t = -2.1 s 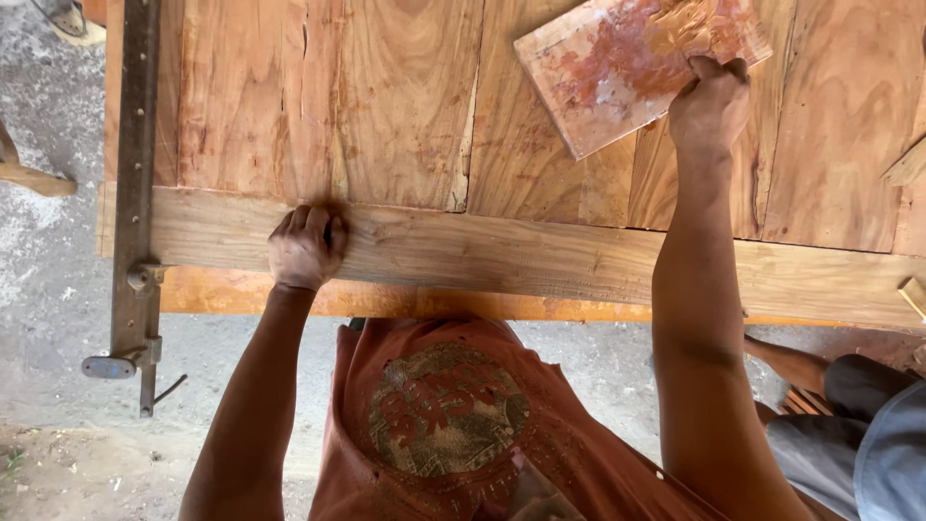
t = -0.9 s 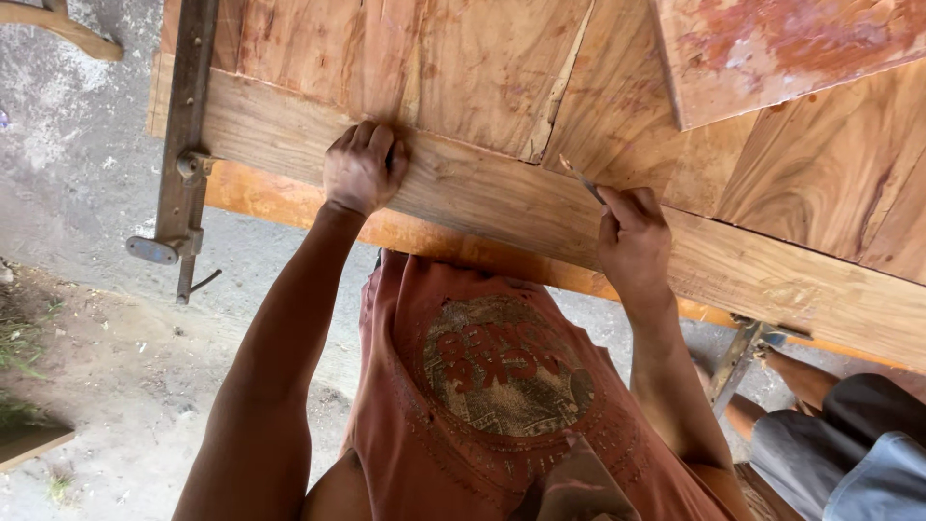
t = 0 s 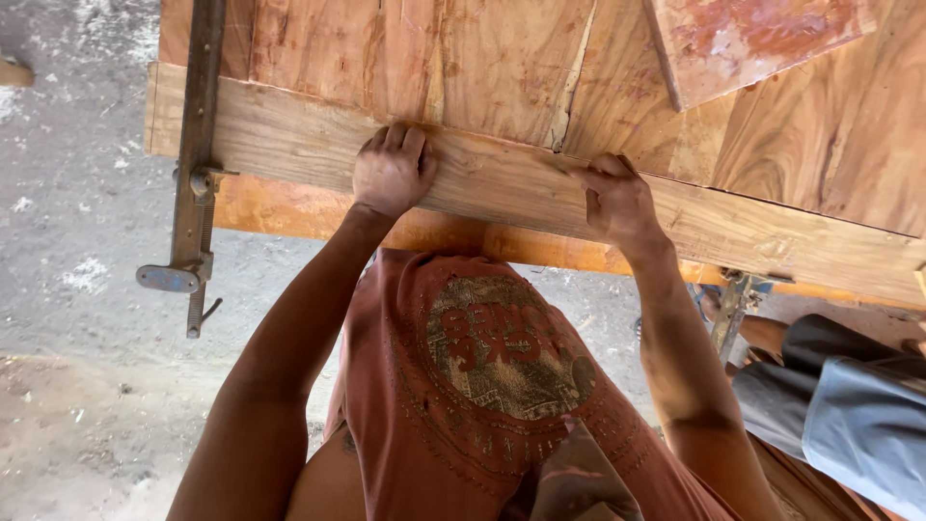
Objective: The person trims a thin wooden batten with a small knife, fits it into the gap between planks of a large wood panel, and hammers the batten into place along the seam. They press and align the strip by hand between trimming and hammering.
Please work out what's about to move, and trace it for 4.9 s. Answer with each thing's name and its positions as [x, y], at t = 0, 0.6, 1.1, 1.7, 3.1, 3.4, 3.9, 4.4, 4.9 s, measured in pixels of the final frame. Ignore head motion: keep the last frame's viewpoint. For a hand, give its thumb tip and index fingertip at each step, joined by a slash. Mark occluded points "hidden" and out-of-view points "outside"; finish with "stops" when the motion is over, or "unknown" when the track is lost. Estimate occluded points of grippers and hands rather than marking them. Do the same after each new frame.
small knife: [579, 174] [587, 169] [560, 183] [482, 179] [578, 193] [602, 199] [752, 84] outside [713, 70]
left hand: [427, 150]/[417, 147] [430, 152]/[421, 146] [428, 150]/[419, 151] [417, 149]/[410, 151] [421, 146]/[410, 144] [423, 149]/[410, 147] [423, 146]/[410, 149] [415, 145]/[397, 151] [414, 143]/[397, 149]
right hand: [590, 185]/[569, 170] [609, 184]/[590, 167] [573, 212]/[566, 185] [480, 199]/[486, 169] [577, 209]/[575, 196] [607, 216]/[604, 199] [761, 106]/[759, 86] [818, 6]/outside [723, 92]/[715, 69]

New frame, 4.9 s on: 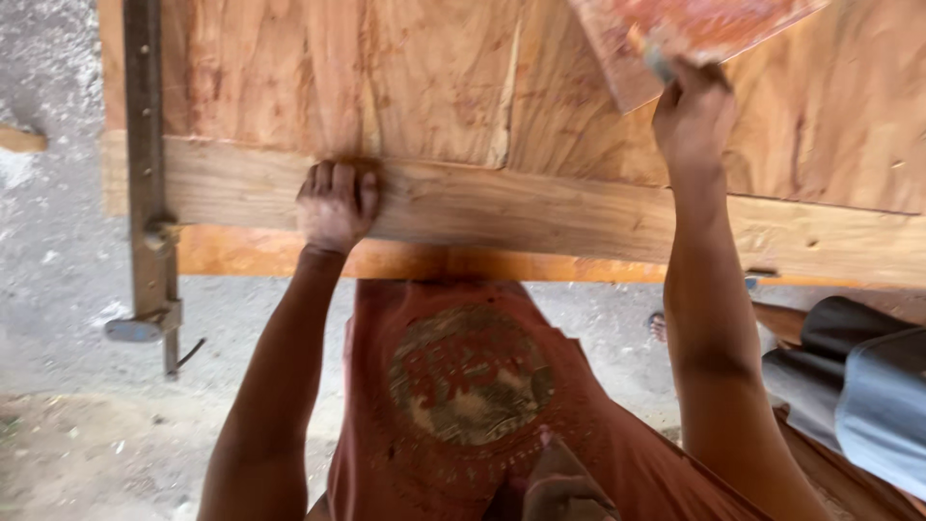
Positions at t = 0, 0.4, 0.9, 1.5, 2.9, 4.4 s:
small knife: [661, 67] [542, 195] [557, 196] [607, 199] [557, 187] [581, 206]
right hand: [674, 88]/[663, 66] [567, 218]/[551, 196] [578, 207]/[554, 192] [620, 207]/[588, 189] [577, 186]/[550, 175] [597, 227]/[587, 210]

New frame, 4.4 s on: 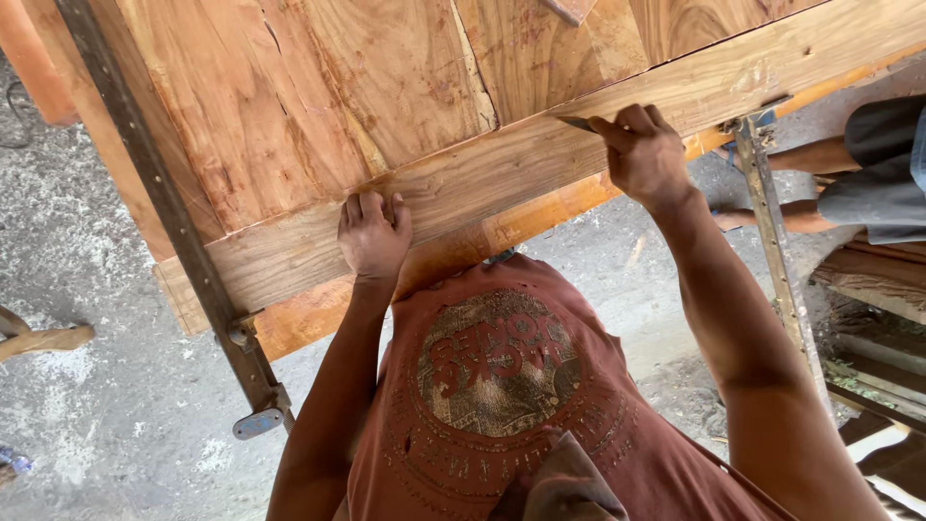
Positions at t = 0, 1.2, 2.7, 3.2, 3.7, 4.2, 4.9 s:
small knife: [584, 124] [597, 98] [618, 111] [646, 106] [639, 106] [642, 108] [605, 120]
left hand: [390, 196]/[380, 210] [389, 194]/[374, 205] [487, 180]/[465, 175] [488, 180]/[465, 175] [487, 180]/[463, 178] [489, 181]/[462, 185] [488, 180]/[461, 188]
right hand: [609, 135]/[591, 125] [629, 98]/[592, 97] [602, 136]/[614, 104] [667, 124]/[650, 105] [657, 118]/[640, 109] [673, 114]/[656, 102] [642, 112]/[613, 107]

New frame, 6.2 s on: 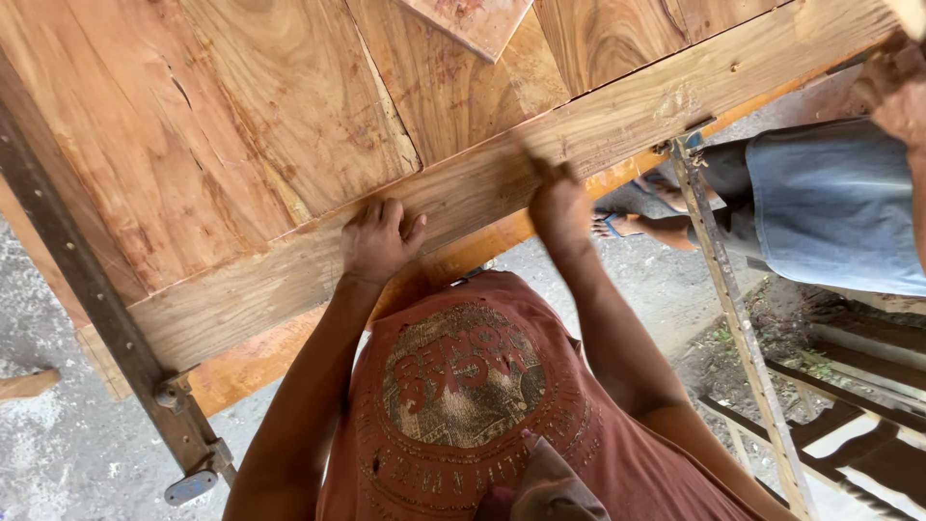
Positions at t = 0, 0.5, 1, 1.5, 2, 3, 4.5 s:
small knife: [535, 164] [567, 151] [590, 135] [588, 126] [490, 188] [546, 154] [547, 150]
left hand: [421, 215]/[396, 221] [422, 215]/[397, 217] [423, 214]/[398, 217] [422, 215]/[398, 217] [419, 211]/[396, 214] [406, 222]/[390, 229] [403, 231]/[383, 246]
right hand: [556, 180]/[545, 153] [572, 166]/[566, 150] [577, 159]/[581, 148] [572, 149]/[581, 127] [502, 194]/[497, 184] [556, 163]/[579, 117] [566, 161]/[572, 108]

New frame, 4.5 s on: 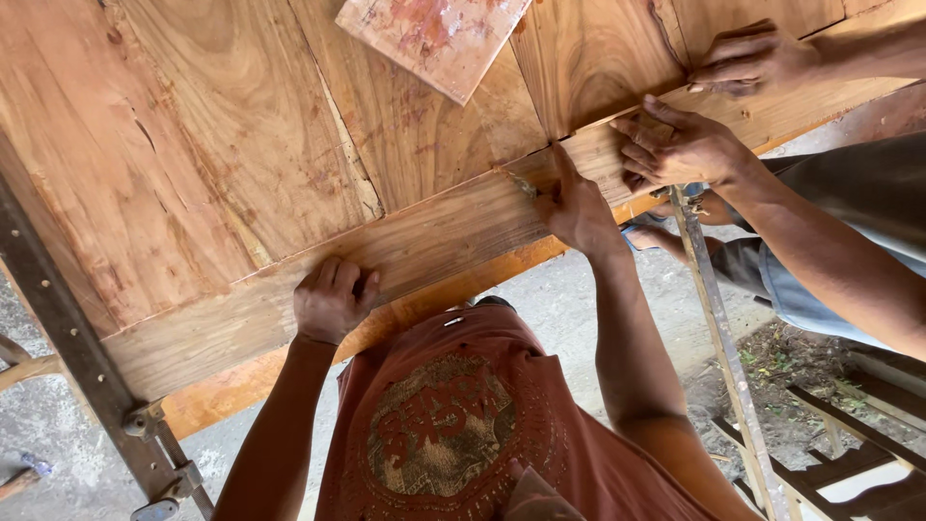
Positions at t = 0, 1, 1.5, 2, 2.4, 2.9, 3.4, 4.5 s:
small knife: [530, 188] [556, 209] [548, 192] [484, 234] [468, 252] [461, 297] [475, 315] [575, 300]
left hand: [372, 271]/[352, 284] [372, 268]/[351, 283] [373, 268]/[352, 282] [375, 269]/[352, 282] [376, 264]/[357, 274] [386, 268]/[363, 276] [380, 257]/[359, 265] [426, 284]/[409, 265]
right hand: [549, 202]/[560, 143] [563, 233]/[566, 200] [546, 216]/[548, 178] [497, 251]/[488, 214] [477, 273]/[474, 235] [468, 328]/[472, 290] [483, 343]/[484, 307] [577, 328]/[583, 290]

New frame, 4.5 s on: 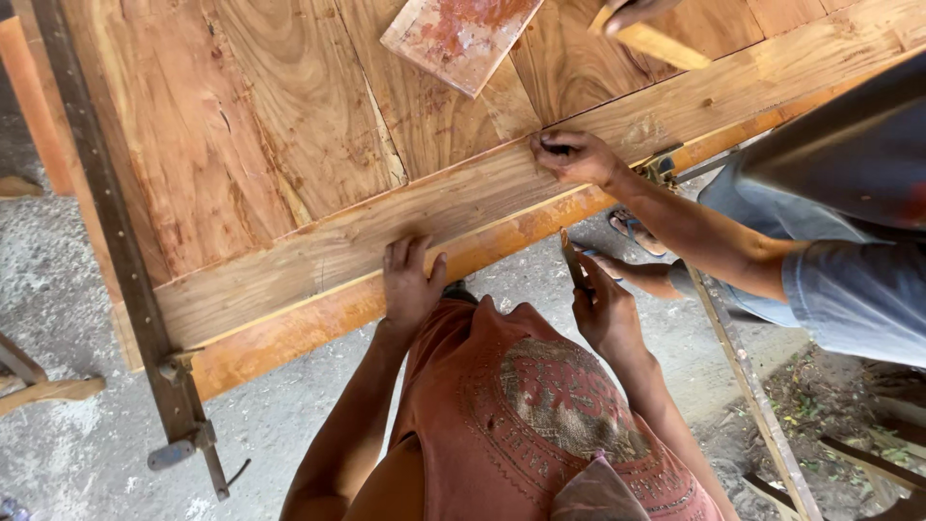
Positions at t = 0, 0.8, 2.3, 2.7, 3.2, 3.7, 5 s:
small knife: [574, 263] [584, 196] [529, 21] [726, 69] [647, 205] [668, 238] [593, 195]
thin wooden batten: [654, 43] [654, 43] [654, 43] [654, 43] [654, 43] [644, 88] [549, 157]
left hand: [442, 256]/[428, 236] [448, 179]/[430, 160] [499, 108]/[464, 76] [491, 99]/[469, 71] [588, 110]/[574, 70] [553, 167]/[554, 170] [484, 242]/[480, 244]
right hand: [578, 291]/[581, 253] [604, 210]/[594, 198] [551, 24]/[532, 12] [744, 82]/[791, 50] [664, 222]/[663, 212] [677, 256]/[674, 244] [599, 214]/[600, 195]

